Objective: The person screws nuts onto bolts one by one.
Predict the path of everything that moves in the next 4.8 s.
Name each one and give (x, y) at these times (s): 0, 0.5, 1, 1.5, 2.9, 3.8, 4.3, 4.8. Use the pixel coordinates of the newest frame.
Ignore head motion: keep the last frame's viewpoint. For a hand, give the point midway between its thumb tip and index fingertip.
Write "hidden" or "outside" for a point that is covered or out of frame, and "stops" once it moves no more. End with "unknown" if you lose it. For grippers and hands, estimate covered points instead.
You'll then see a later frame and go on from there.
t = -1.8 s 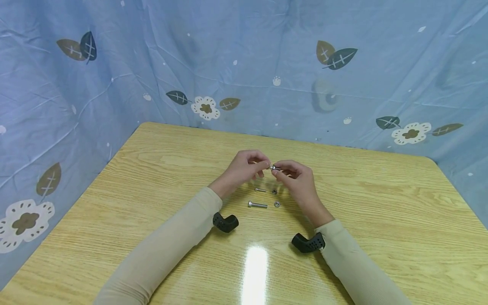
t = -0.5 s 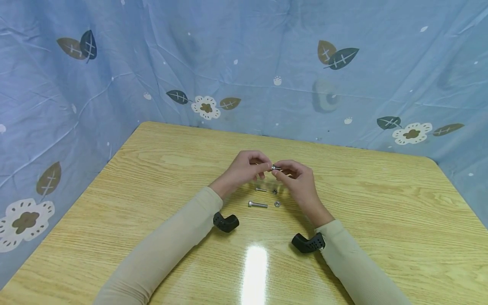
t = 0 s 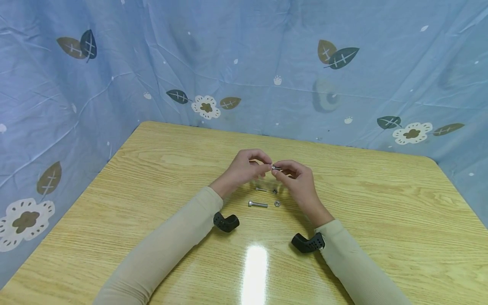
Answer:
short silver bolt: (275, 168) (275, 168) (275, 169) (272, 166) (270, 172) (268, 176) stops
small silver hex nut: (273, 168) (273, 168) (272, 168) (269, 165) (267, 172) (266, 176) stops
left hand: (273, 166) (274, 168) (274, 167) (270, 165) (268, 173) (266, 176) stops
right hand: (274, 169) (275, 168) (274, 169) (277, 167) (276, 174) (274, 177) stops

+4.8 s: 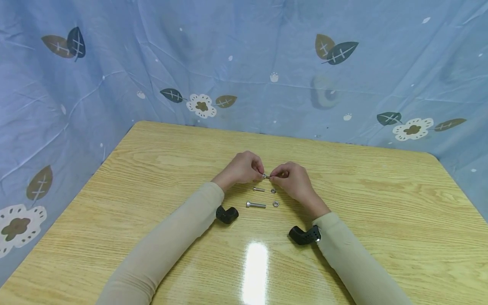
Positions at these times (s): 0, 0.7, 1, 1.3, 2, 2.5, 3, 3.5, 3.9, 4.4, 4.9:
medium silver bolt: (258, 189) (258, 189) (258, 189) (258, 189) (259, 189) (263, 184) (266, 179) (267, 178) stops
silver hex nut: (273, 191) (273, 191) (273, 191) (273, 191) (273, 190) (273, 181) (273, 178) stops
left hand: (264, 177) (259, 181) (256, 186) (255, 190) (255, 190) (262, 184) (264, 182) (265, 179) (267, 179) stops
right hand: (272, 179) (273, 180) (273, 186) (273, 191) (274, 192) (274, 183) (275, 179) stops

